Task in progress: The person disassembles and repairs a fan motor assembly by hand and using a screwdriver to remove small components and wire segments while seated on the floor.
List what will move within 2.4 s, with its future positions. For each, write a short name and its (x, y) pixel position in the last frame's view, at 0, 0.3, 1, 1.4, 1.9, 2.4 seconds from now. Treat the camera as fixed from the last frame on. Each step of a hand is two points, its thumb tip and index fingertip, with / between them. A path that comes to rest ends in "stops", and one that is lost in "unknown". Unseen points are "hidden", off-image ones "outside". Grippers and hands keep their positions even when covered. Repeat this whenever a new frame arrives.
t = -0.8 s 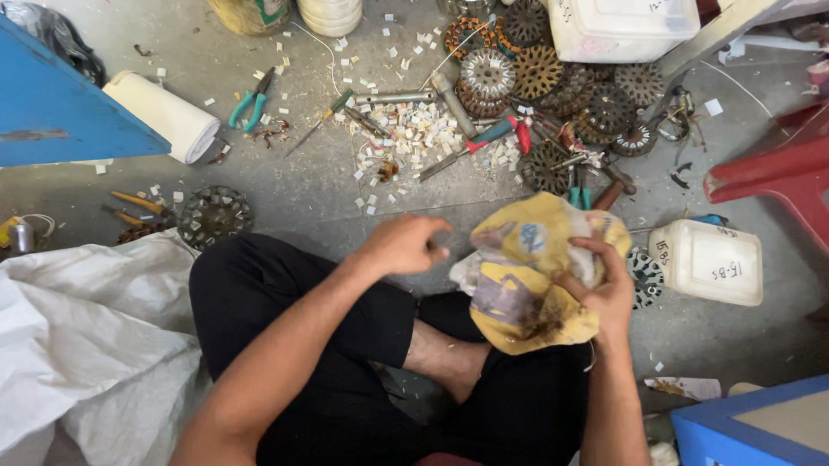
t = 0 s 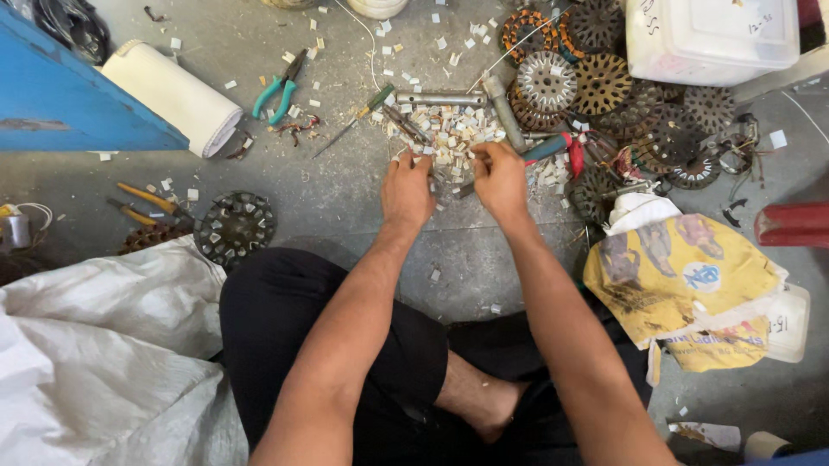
bunch of copper wire scraps: (416, 159) (401, 146) (410, 150) (421, 159) (454, 195) (469, 206)
left hand: (426, 184)/(428, 167) (416, 144)/(414, 141) (396, 134)/(403, 139) (409, 150)/(414, 142) (483, 160)/(480, 168) (501, 183)/(497, 190)
right hand: (478, 163)/(475, 151) (462, 148)/(461, 138) (448, 120)/(452, 114) (447, 120)/(446, 109) (491, 174)/(511, 141) (505, 182)/(511, 169)

